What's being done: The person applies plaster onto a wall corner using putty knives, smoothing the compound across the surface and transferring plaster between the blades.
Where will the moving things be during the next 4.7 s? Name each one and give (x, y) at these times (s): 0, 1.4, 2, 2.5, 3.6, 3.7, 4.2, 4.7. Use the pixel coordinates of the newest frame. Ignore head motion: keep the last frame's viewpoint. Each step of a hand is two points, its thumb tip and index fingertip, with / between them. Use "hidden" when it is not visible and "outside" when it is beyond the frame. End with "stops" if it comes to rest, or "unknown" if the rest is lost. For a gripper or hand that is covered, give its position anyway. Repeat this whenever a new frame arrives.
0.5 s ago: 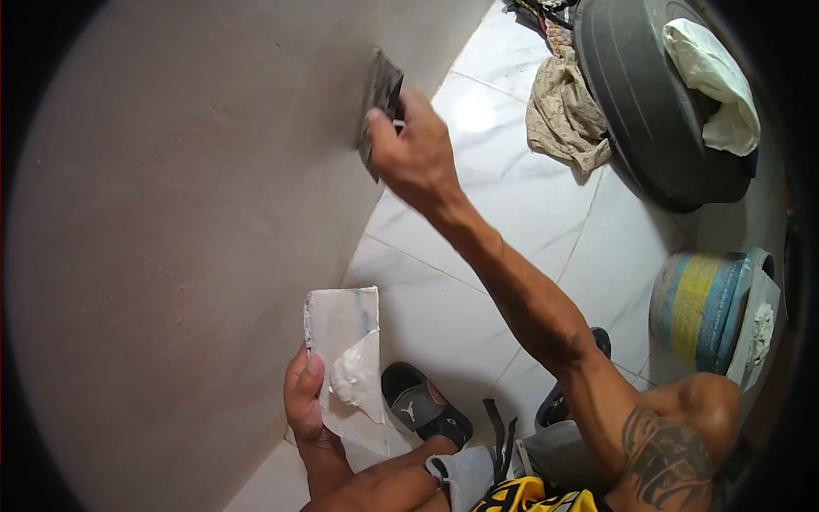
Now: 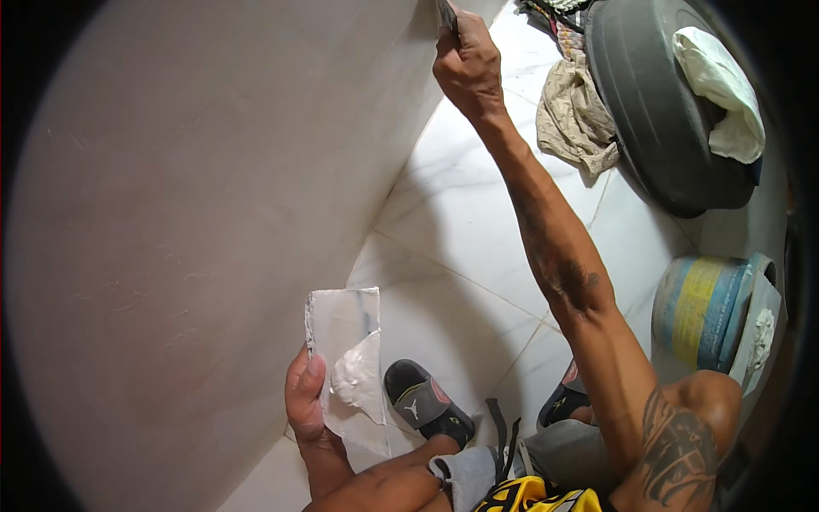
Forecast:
black-handled metal putty knife: (447, 15) (434, 84) (357, 143) outside (445, 88) (430, 84) (440, 119) (369, 147)
left hand: (308, 359)/(331, 324) (305, 359)/(330, 326) (303, 356)/(329, 322) (302, 357)/(329, 325) (300, 360)/(326, 326) (284, 355)/(309, 326) stops
right hand: (457, 34)/(446, 24) (441, 101)/(431, 68) (391, 165)/(368, 125) (437, 9)/(437, 4) (447, 72)/(439, 73) (434, 75)/(427, 80) (445, 116)/(435, 111) (375, 178)/(373, 133)

